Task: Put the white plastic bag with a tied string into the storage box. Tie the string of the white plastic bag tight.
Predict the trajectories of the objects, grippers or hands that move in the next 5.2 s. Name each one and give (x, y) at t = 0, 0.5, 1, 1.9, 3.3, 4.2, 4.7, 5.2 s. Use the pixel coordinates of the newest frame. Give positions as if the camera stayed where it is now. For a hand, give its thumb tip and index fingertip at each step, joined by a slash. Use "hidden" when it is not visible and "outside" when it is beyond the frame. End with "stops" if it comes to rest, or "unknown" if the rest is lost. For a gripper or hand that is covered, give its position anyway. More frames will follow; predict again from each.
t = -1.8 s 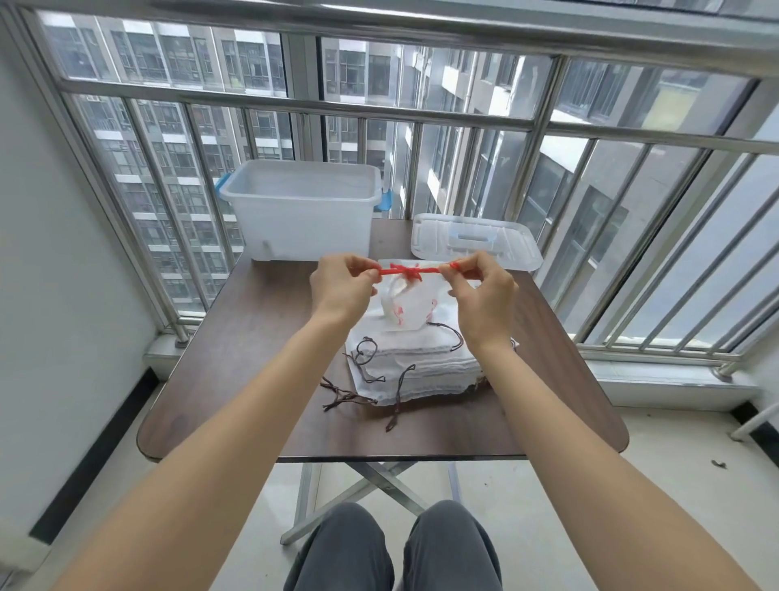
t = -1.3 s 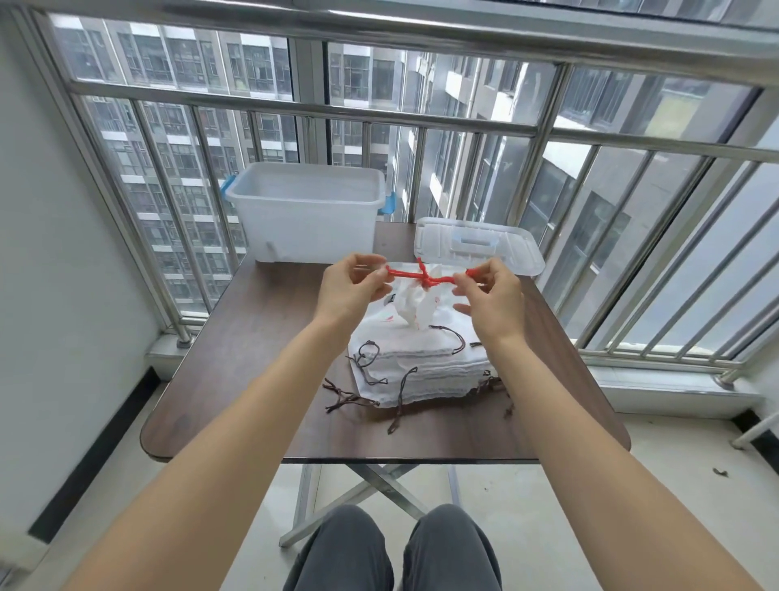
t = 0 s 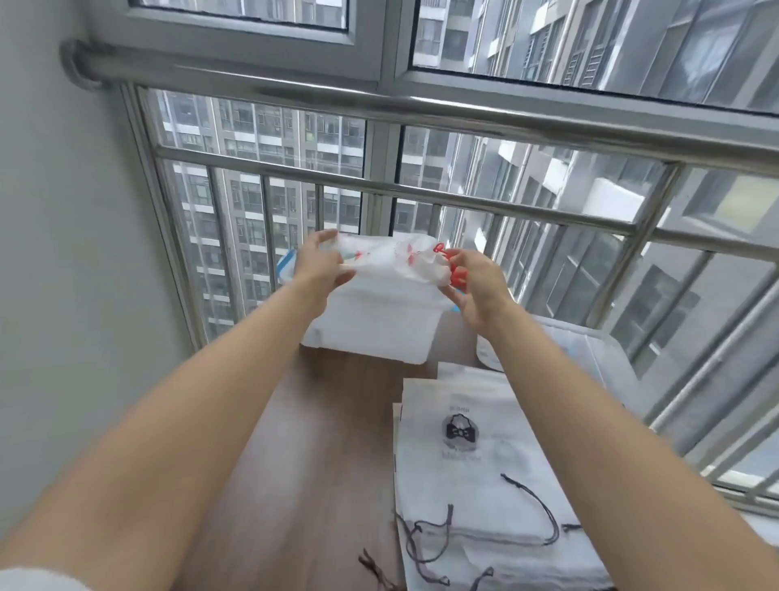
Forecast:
white plastic bag with red string: (389, 260) (377, 295) (408, 286) hidden hidden hidden hidden hidden
white plastic bag with brown string: (472, 457) (472, 457) (472, 457) (466, 419) (464, 421) (460, 421) (458, 421) (455, 410)
left hand: (332, 263)/(338, 235) (341, 278)/(333, 278) (383, 247)/(386, 244) (439, 502)/(448, 496) (386, 421)/(400, 423) (430, 425)/(403, 463) (452, 455)/(451, 497) (463, 431)/(491, 437)
right hand: (450, 265)/(442, 253) (412, 289)/(398, 282) (439, 268)/(426, 258) (524, 494)/(522, 492) (573, 451)/(572, 463) (517, 456)/(532, 470) (511, 473)/(516, 503) (481, 465)/(470, 478)

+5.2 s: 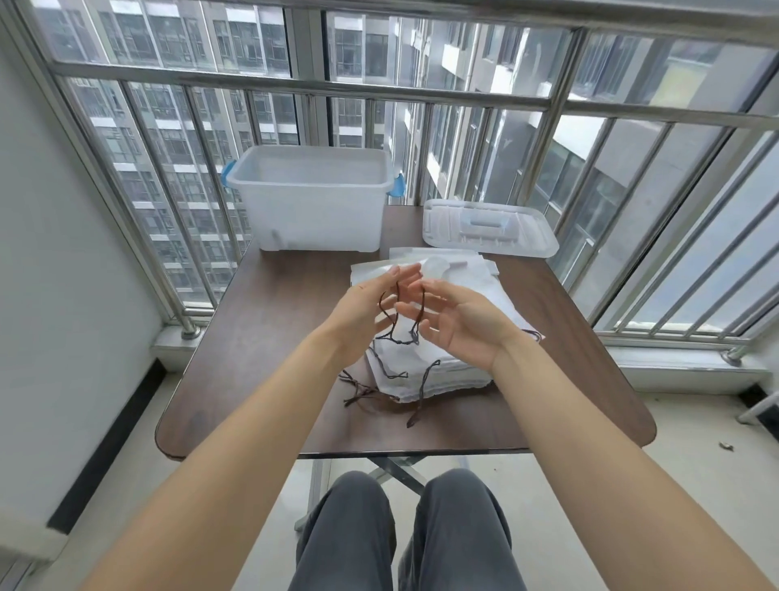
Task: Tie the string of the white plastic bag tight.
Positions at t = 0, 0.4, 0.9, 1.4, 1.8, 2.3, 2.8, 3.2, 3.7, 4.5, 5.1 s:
left hand: (403, 265)/(426, 268) (404, 267)/(427, 259) (411, 279)/(419, 286) (417, 283)/(421, 289) (356, 243)/(362, 251) (405, 264)/(387, 271) (390, 282)/(380, 293) (397, 277)/(392, 294) (395, 242)/(412, 237) (425, 269)/(426, 260) (417, 269)/(421, 271)
right hand: (418, 282)/(409, 288) (401, 302)/(396, 311) (424, 315)/(428, 321) (425, 297)/(414, 293) (445, 292)/(443, 305) (441, 278)/(441, 289) (451, 275)/(454, 289) (451, 237)/(452, 240) (435, 261)/(424, 256) (416, 261)/(413, 270) (431, 254)/(425, 257)

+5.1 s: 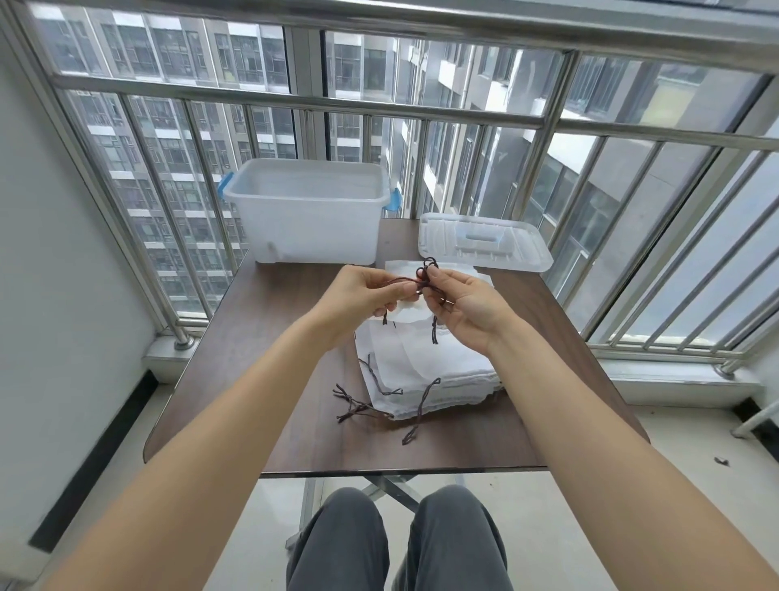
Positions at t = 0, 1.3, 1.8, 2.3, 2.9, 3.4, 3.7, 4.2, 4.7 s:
left hand: (412, 285)/(417, 287) (401, 264)/(403, 271) (405, 267)/(405, 273) (413, 276)/(413, 280) (410, 281)/(417, 279) (414, 276)/(413, 267) (408, 266)/(423, 277) (404, 262)/(407, 275) (364, 277)/(372, 276)
right hand: (427, 270)/(420, 273) (420, 279)/(419, 282) (439, 289)/(420, 276) (423, 285)/(420, 277) (422, 292)/(419, 287) (428, 271)/(422, 270) (426, 274)/(431, 275) (428, 277)/(425, 267) (446, 281)/(439, 271)

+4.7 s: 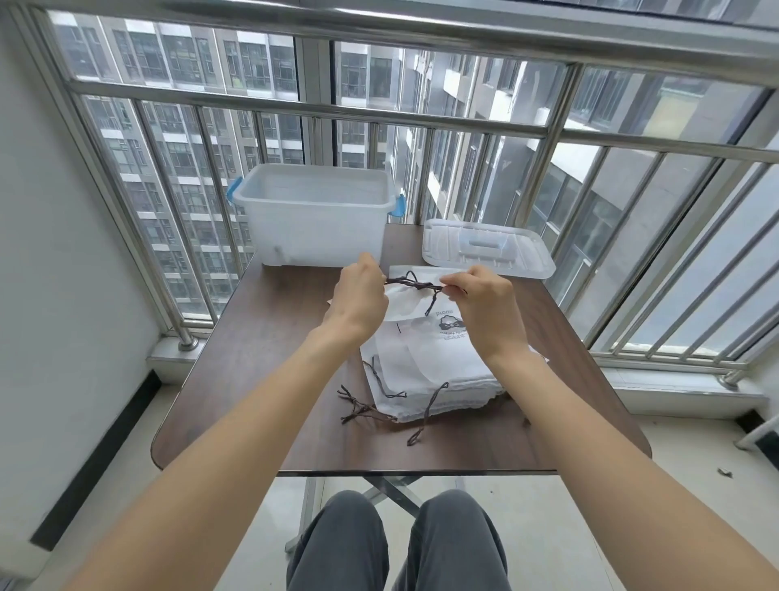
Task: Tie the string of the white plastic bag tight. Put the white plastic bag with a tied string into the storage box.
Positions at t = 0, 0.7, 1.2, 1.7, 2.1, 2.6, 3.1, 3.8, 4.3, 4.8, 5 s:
white plastic bag with brown string: (405, 302) (413, 302) (402, 291) (420, 291) (401, 254) (329, 184) (322, 208) (340, 193) (343, 214) stops
white plastic bag with brown string: (446, 346) (446, 346) (446, 346) (446, 346) (446, 346) (446, 346) (446, 346) (446, 346) (446, 346) (466, 360) (455, 344)
left hand: (369, 280)/(377, 279) (401, 264)/(402, 274) (368, 270)/(368, 292) (389, 292)/(374, 322) (363, 275)/(370, 280) (272, 158)/(284, 153) (274, 188)/(278, 197) (317, 163)/(326, 165) (433, 312)/(432, 310) (420, 314)/(417, 320) (401, 295)/(392, 292)
right hand: (449, 285)/(443, 276) (447, 298)/(444, 265) (440, 283)/(436, 280) (491, 243)/(484, 242) (484, 231)/(482, 224) (397, 188)/(395, 176) (370, 193)/(363, 199) (363, 171)/(355, 174) (461, 310)/(442, 303) (464, 344)/(466, 345) (466, 320)/(459, 326)

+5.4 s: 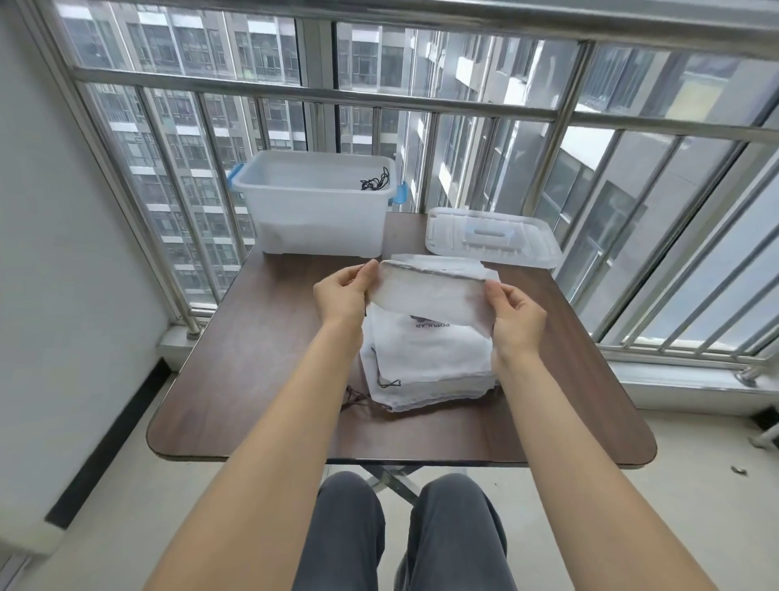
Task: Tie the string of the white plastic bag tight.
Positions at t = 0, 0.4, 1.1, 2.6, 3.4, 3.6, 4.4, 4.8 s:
white plastic bag with brown string: (428, 305) (422, 324) (413, 345) (421, 341) (417, 361) stops
left hand: (376, 265)/(375, 270) (345, 291)/(361, 282) (344, 299)/(346, 300) (358, 303)/(348, 317) (401, 321)/(413, 322) (401, 317)/(414, 321) (408, 330)/(422, 323) (387, 341)/(385, 343)
right hand: (486, 280)/(484, 286) (493, 296)/(490, 295) (439, 332)/(462, 352) (474, 318)/(489, 343) (423, 324)/(409, 335) (407, 333)/(399, 345) (419, 348)/(422, 355) (422, 343)/(423, 351)

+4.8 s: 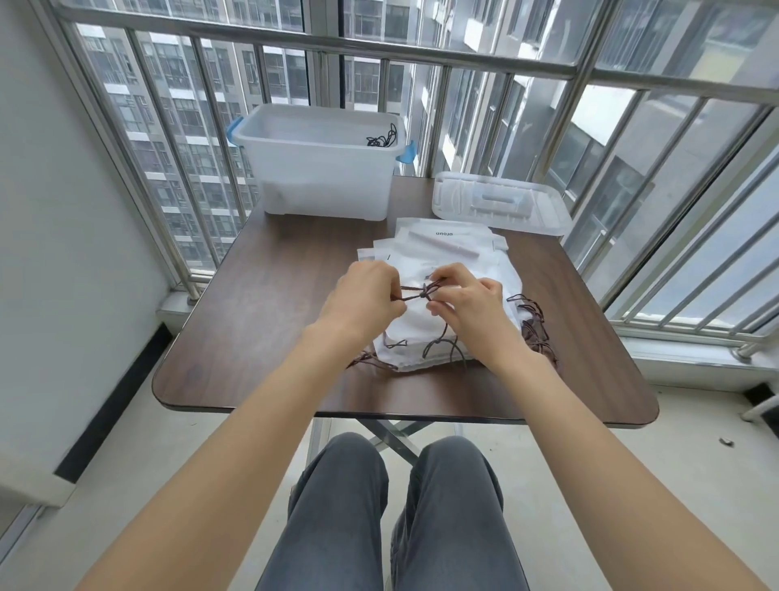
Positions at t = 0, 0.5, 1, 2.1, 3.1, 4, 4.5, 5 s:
left hand: (394, 299)/(392, 301) (425, 273)/(409, 294) (394, 271)/(389, 281) (438, 263)/(446, 282) (414, 282)/(434, 256) (418, 289)/(408, 282) (425, 295)/(406, 282) (423, 290)/(394, 277)
right hand: (429, 302)/(430, 311) (427, 297)/(426, 311) (441, 288)/(437, 298) (457, 272)/(459, 283) (436, 283)/(428, 278) (427, 295)/(417, 307) (444, 280)/(437, 281) (434, 299)/(435, 289)

